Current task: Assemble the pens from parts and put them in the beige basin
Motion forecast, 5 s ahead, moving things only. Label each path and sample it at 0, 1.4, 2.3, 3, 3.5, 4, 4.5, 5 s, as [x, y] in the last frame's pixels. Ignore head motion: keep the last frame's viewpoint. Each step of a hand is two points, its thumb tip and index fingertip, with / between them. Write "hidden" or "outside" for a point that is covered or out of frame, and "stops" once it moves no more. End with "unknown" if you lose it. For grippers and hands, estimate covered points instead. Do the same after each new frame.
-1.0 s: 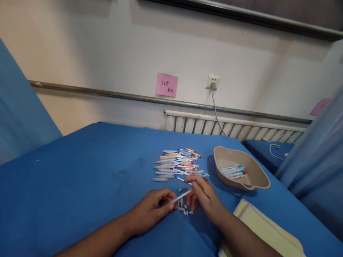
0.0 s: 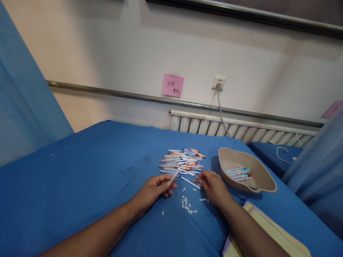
pale pink pen barrel with refill: [173, 178] [176, 194] [174, 193] [177, 192] [176, 190] [179, 191] [176, 189] [217, 152]
pink pen top section: hidden [195, 193] [195, 192] [195, 192] [196, 190] [195, 192] [194, 192] [227, 157]
left hand: [175, 181]/[176, 183] [179, 198]/[185, 197] [179, 193]/[181, 188] [178, 190]/[176, 195] [180, 196]/[180, 185] [179, 187]/[178, 192] [179, 193]/[179, 190] [181, 192]/[179, 189]
right hand: [201, 179]/[198, 180] [188, 194]/[189, 196] [189, 193]/[190, 196] [189, 192]/[189, 194] [190, 191]/[189, 193] [189, 193]/[188, 194] [189, 192]/[187, 193] [229, 161]/[224, 158]

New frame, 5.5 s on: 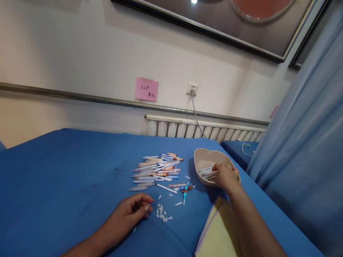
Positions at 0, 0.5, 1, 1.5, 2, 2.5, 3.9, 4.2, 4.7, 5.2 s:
pale pink pen barrel with refill: [208, 173] [211, 177] [215, 180] [215, 180] [215, 180] [215, 180] [215, 180] hidden hidden hidden
white ink refill: [167, 188] [167, 188] [167, 188] [170, 193] [169, 194] [166, 195] [171, 187] [171, 189] [171, 191] [176, 182]
translucent grey pen barrel: [138, 188] [138, 188] [138, 188] [140, 193] [136, 195] [139, 199] [142, 196] [138, 197] [131, 198] [115, 180]
left hand: [153, 206]/[154, 205] [152, 206]/[153, 204] [134, 184]/[136, 181] [135, 199]/[141, 193] [134, 198]/[138, 192] [137, 201]/[139, 199] [142, 199]/[144, 196] [142, 198]/[143, 198] [141, 197]/[141, 200] [121, 180]/[120, 180]
right hand: [217, 177]/[212, 173] [208, 165]/[204, 161] [174, 198]/[171, 200] [180, 198]/[174, 197] [178, 201]/[174, 201] [175, 199]/[174, 202] [179, 188]/[179, 193] [178, 189]/[178, 194] [178, 190]/[178, 195] [182, 184]/[182, 189]

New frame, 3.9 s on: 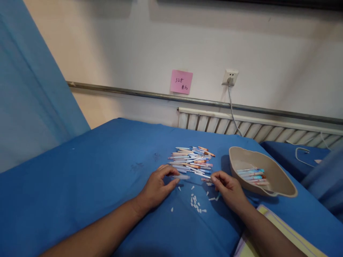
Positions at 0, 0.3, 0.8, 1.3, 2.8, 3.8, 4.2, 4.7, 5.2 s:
white ink refill: [203, 176] [202, 177] [201, 179] [207, 172] [210, 164] [219, 174] [217, 173] [218, 156] [227, 156]
translucent grey pen barrel: [181, 177] [178, 177] [171, 176] [157, 158] hidden hidden [183, 170] [176, 157] [180, 161]
light blue pen barrel: hidden hidden hidden hidden [189, 178] [186, 189] [180, 187] stops
left hand: [178, 180]/[179, 178] [178, 179]/[179, 179] [177, 177]/[177, 180] [161, 159]/[159, 160] [186, 174]/[191, 174] [186, 188]/[186, 194] [178, 172]/[174, 175] [177, 161]/[175, 164] [180, 170]/[180, 169]
right hand: [212, 178]/[211, 183] [211, 179]/[210, 184] [211, 180]/[210, 185] [216, 175]/[215, 180] [216, 169]/[214, 176] [216, 169]/[215, 175] [216, 170]/[215, 174] [227, 152]/[224, 158] [239, 156]/[234, 161]

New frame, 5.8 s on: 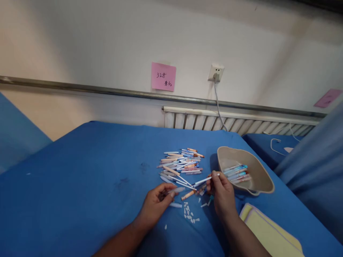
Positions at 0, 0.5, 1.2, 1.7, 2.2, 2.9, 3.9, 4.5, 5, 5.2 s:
white ink refill: [206, 180] [196, 185] [186, 196] [190, 192] [188, 194] [186, 197] [184, 187] [179, 179] [177, 178] [173, 173]
translucent grey pen barrel: [176, 191] [177, 192] [176, 196] [176, 195] [174, 199] [175, 200] [176, 193] [173, 188] [172, 187] [169, 183]
left hand: [176, 194]/[176, 189] [176, 195]/[176, 190] [177, 199]/[177, 197] [176, 198]/[176, 195] [178, 201]/[181, 202] [179, 203]/[182, 204] [178, 197]/[179, 196] [177, 192]/[175, 189] [176, 190]/[173, 188] [173, 185]/[172, 185]
right hand: [213, 173]/[210, 180] [204, 178]/[200, 184] [188, 191]/[184, 201] [185, 190]/[186, 198] [183, 194]/[183, 200] [180, 200]/[182, 204] [199, 188]/[197, 192] [205, 187]/[203, 187] [191, 201]/[187, 201] [190, 201]/[186, 202]

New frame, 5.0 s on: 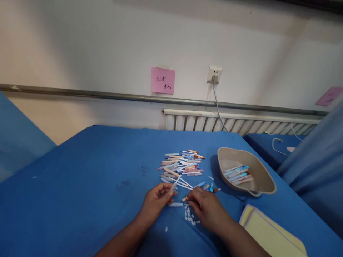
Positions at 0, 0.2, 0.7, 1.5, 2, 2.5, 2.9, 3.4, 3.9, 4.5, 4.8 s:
white ink refill: [178, 179] [174, 175] [167, 171] [167, 171] [168, 170] [168, 171] [170, 170] [181, 182] [187, 190] [189, 191] hidden
translucent grey pen barrel: [173, 188] [170, 185] [164, 184] [164, 183] [164, 182] [165, 183] [166, 182] [173, 190] [174, 194] [175, 195] [175, 198]
greyish patterned pen top section: hidden hidden hidden hidden hidden hidden hidden [198, 181] [203, 187] [203, 187] [196, 195]
left hand: [176, 191]/[174, 189] [173, 187]/[172, 187] [167, 182]/[169, 181] [167, 182]/[168, 182] [168, 182]/[168, 181] [168, 183]/[168, 182] [169, 183]/[169, 184] [176, 193]/[176, 190] [178, 198]/[180, 193] [179, 198]/[181, 195] [179, 200]/[183, 198]
right hand: [192, 202]/[188, 202] [191, 203]/[187, 203] [197, 193]/[194, 195] [195, 196]/[191, 197] [209, 191]/[207, 194] [208, 190]/[205, 189] [209, 193]/[202, 192] [201, 183]/[197, 184] [198, 187]/[200, 191] [200, 185]/[201, 190] [193, 196]/[191, 198]

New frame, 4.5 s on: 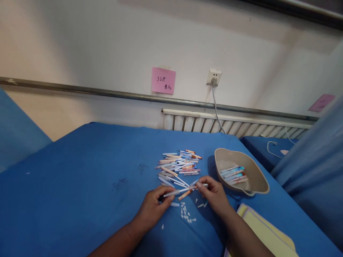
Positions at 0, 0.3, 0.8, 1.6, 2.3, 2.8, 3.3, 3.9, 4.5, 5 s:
white ink refill: [186, 189] hidden hidden hidden [185, 192] [180, 183] [174, 177] [175, 177] [181, 188] [183, 189]
translucent grey pen barrel: [172, 193] [173, 196] [172, 199] [173, 198] [171, 194] [169, 188] [165, 184] [167, 184] [168, 191] [170, 192]
greyish patterned pen top section: [200, 186] [193, 193] [192, 195] [194, 195] [198, 190] [198, 186] [199, 191] [195, 190] hidden hidden
orange pen top section: [185, 195] [185, 195] [185, 195] [185, 195] [185, 195] [185, 195] [185, 195] [187, 200] [194, 183] [194, 188]
left hand: [175, 196]/[178, 194] [176, 199]/[179, 197] [177, 202]/[180, 201] [176, 201]/[178, 197] [176, 198]/[176, 195] [172, 188]/[172, 188] [167, 184]/[166, 185] [168, 185]/[167, 185] [175, 195]/[173, 191] [175, 196]/[175, 192]
right hand: [196, 184]/[197, 189] [189, 195]/[188, 196] [190, 197]/[188, 197] [190, 198]/[189, 198] [194, 193]/[192, 193] [197, 187]/[195, 188] [199, 193]/[197, 194] [196, 193]/[192, 191] [196, 186]/[194, 187] [197, 185]/[194, 191]

